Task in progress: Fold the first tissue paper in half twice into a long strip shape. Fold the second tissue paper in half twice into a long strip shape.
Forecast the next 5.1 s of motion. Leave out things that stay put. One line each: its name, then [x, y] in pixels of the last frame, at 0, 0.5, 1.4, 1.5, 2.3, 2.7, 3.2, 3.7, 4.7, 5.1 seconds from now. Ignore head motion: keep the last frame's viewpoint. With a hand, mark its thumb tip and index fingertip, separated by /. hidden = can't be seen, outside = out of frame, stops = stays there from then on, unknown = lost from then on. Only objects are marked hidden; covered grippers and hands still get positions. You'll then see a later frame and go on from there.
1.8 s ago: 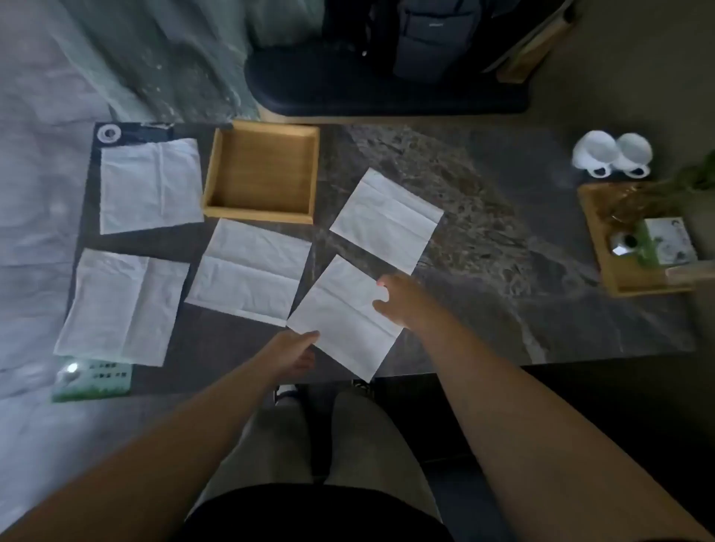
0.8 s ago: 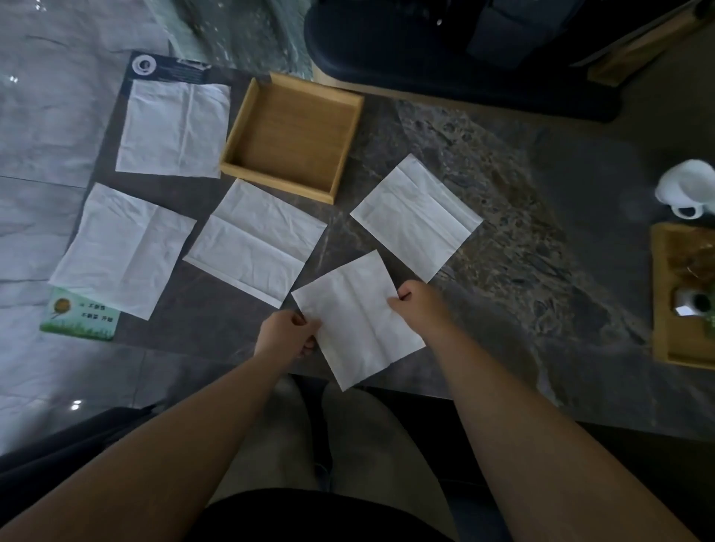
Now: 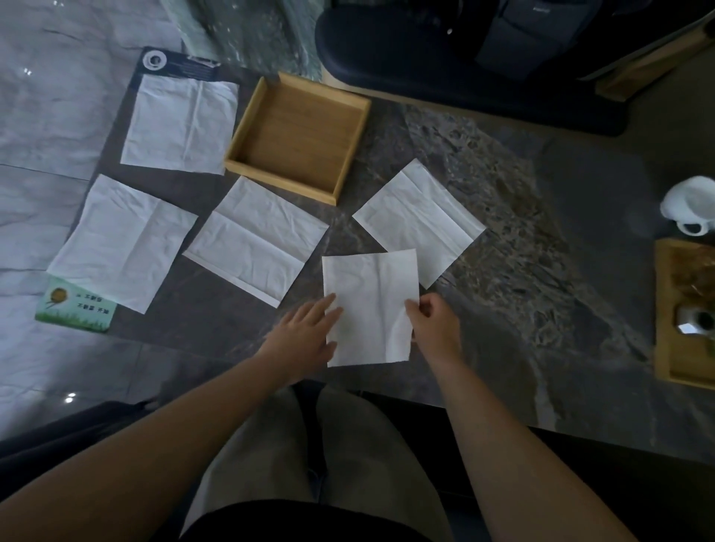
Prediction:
white tissue paper: [371, 308] [371, 310] [352, 311] [352, 311] [348, 312] [348, 312] [345, 313] [339, 325] stops
left hand: [333, 343]/[338, 309] [332, 349]/[342, 310] [328, 354]/[336, 317] [326, 353]/[335, 313] [309, 329]/[317, 318] [333, 386]/[350, 362] [341, 381]/[360, 362] [388, 271]/[396, 250] [381, 252]/[395, 241] [398, 247]/[386, 212]
right hand: [410, 301]/[412, 311] [396, 305]/[403, 318] [333, 301]/[339, 308] [331, 301]/[337, 308] [333, 302]/[336, 315] [338, 302]/[338, 311] [364, 287]/[359, 293] [449, 228]/[451, 221] [446, 214]/[461, 219] [445, 220]/[449, 234]

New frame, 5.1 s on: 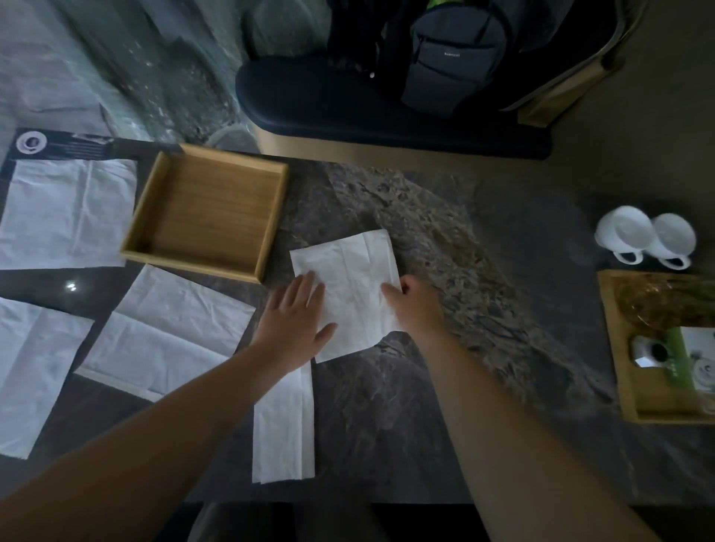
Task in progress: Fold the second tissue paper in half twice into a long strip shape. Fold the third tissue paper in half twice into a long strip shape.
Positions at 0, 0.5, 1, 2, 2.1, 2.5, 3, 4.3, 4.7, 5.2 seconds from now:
white tissue paper: [347, 294] [365, 294] [345, 292] [336, 295] stops
white tissue paper: [166, 336] [166, 336] [166, 336] [166, 336] [166, 336] [166, 336] [166, 336] [166, 336] [162, 339] [174, 357]
left hand: [336, 323]/[319, 283] [341, 327]/[337, 279] [340, 321]/[338, 275] [319, 320]/[317, 275] [319, 320]/[318, 275] [315, 317]/[319, 266] [303, 307]/[316, 276] [151, 363]/[134, 340] [168, 388]/[142, 348] [149, 408]/[152, 355]
right hand: [384, 284]/[391, 296] [401, 284]/[407, 298] [351, 273]/[361, 291] [324, 295]/[334, 304] [323, 303]/[336, 309] [321, 327]/[335, 326] [319, 345]/[338, 332] [211, 318]/[219, 297] [212, 325]/[225, 291] [204, 333]/[224, 338]

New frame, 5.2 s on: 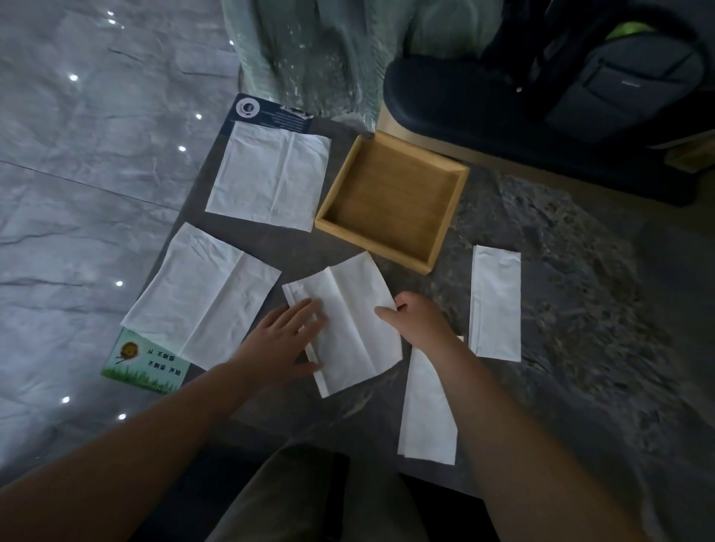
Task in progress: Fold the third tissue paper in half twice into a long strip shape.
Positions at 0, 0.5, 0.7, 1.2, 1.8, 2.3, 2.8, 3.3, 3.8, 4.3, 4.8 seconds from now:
white tissue paper: [343, 323] [366, 324] [368, 328] [364, 329] [340, 325] [339, 323] [339, 323] [341, 325] [337, 326] [338, 328] [329, 330]
left hand: [321, 362]/[321, 316] [330, 330]/[340, 299] [335, 347]/[343, 315] [334, 357]/[342, 320] [312, 360]/[321, 322] [307, 360]/[320, 325] [308, 367]/[317, 326] [309, 363]/[318, 323] [349, 402]/[357, 376] [344, 419]/[361, 381] [221, 318]/[217, 288]
right hand: [377, 308]/[394, 317] [408, 318]/[417, 334] [409, 326]/[416, 339] [375, 321]/[386, 339] [331, 312]/[341, 325] [316, 311]/[327, 327] [330, 302]/[336, 320] [355, 317]/[367, 325] [356, 320]/[368, 326] [377, 277]/[389, 292] [272, 286]/[275, 292]

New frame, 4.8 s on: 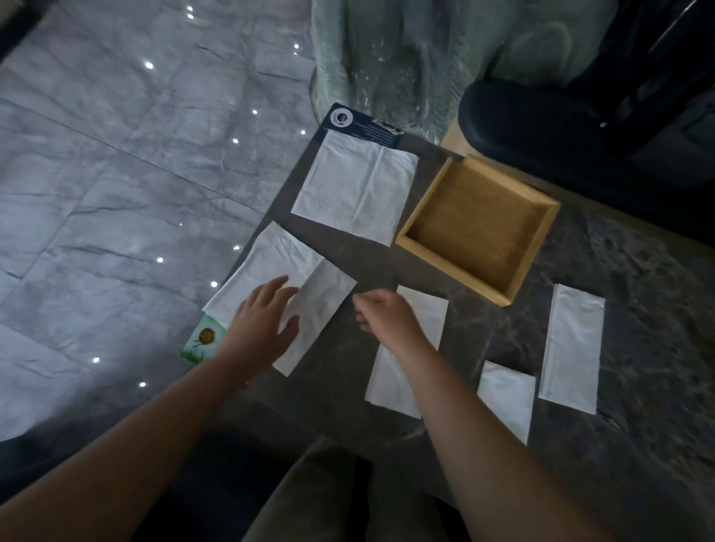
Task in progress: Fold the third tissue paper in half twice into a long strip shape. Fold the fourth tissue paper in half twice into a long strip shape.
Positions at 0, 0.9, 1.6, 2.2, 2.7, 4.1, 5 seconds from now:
white tissue paper: [280, 295] [288, 296] [344, 310] [346, 310] [324, 309] [307, 313] [314, 311]
left hand: [298, 320]/[297, 289] [296, 321]/[290, 284] [322, 345]/[320, 302] [309, 345]/[309, 305] [310, 349]/[323, 311] [291, 362]/[303, 307] [290, 364]/[308, 319]
right hand: [353, 296]/[353, 302] [321, 300]/[319, 311] [384, 301]/[387, 319] [378, 291]/[385, 313] [335, 286]/[351, 303] [307, 271]/[309, 255] [307, 265]/[320, 255]

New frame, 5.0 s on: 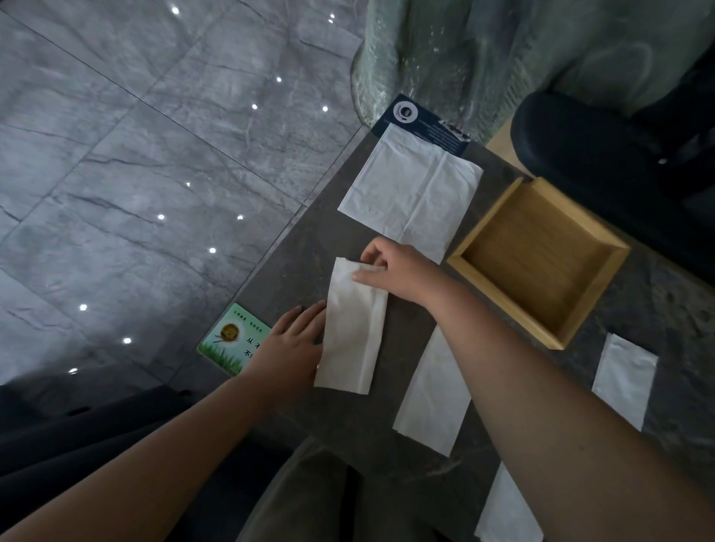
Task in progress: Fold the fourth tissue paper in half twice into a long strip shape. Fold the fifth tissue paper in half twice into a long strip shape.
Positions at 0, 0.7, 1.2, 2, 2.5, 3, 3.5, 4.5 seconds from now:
left hand: [315, 375]/[341, 329] [316, 366]/[341, 320] [313, 373]/[340, 325] [372, 386]/[392, 362] [374, 403]/[387, 360] [374, 408]/[377, 358] [400, 307]/[397, 264] [377, 236]/[389, 204]
right hand: [351, 273]/[365, 263] [360, 272]/[365, 273] [360, 272]/[367, 272] [359, 275]/[376, 266] [352, 292]/[364, 300] [378, 255]/[382, 265] [446, 192]/[447, 199] [432, 195]/[443, 200]

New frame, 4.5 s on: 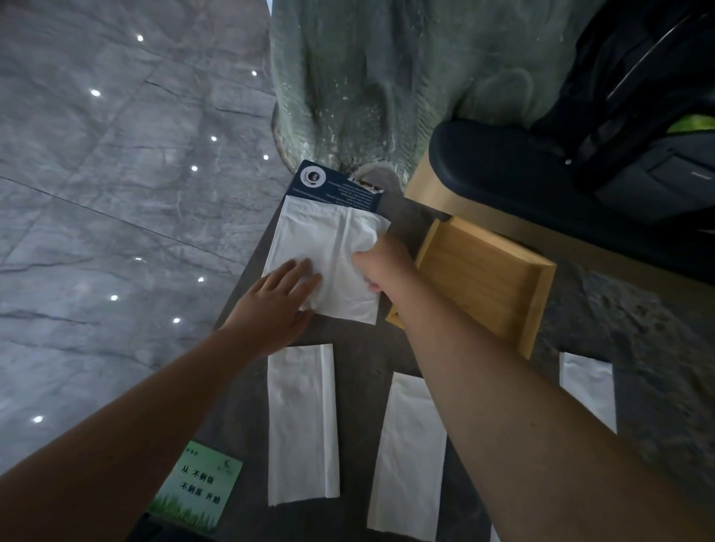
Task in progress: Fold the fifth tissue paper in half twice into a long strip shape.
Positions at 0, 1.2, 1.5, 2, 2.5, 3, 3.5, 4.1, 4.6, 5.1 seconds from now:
white tissue paper: [327, 259] [341, 268] [332, 266] [317, 266] stops
left hand: [309, 311]/[314, 274] [306, 324]/[310, 293] [304, 324]/[304, 293] [304, 326]/[307, 287] [288, 328]/[293, 295] [284, 330]/[288, 297] [286, 332]/[290, 296] [286, 335]/[290, 298] [285, 336]/[291, 299] [323, 348]/[335, 319]
right hand: [356, 255]/[370, 255] [379, 257]/[386, 258] [355, 249]/[358, 258] [311, 253]/[314, 262] [304, 253]/[308, 260] [298, 250]/[307, 257] [325, 238]/[344, 249] [338, 243]/[347, 254] stops

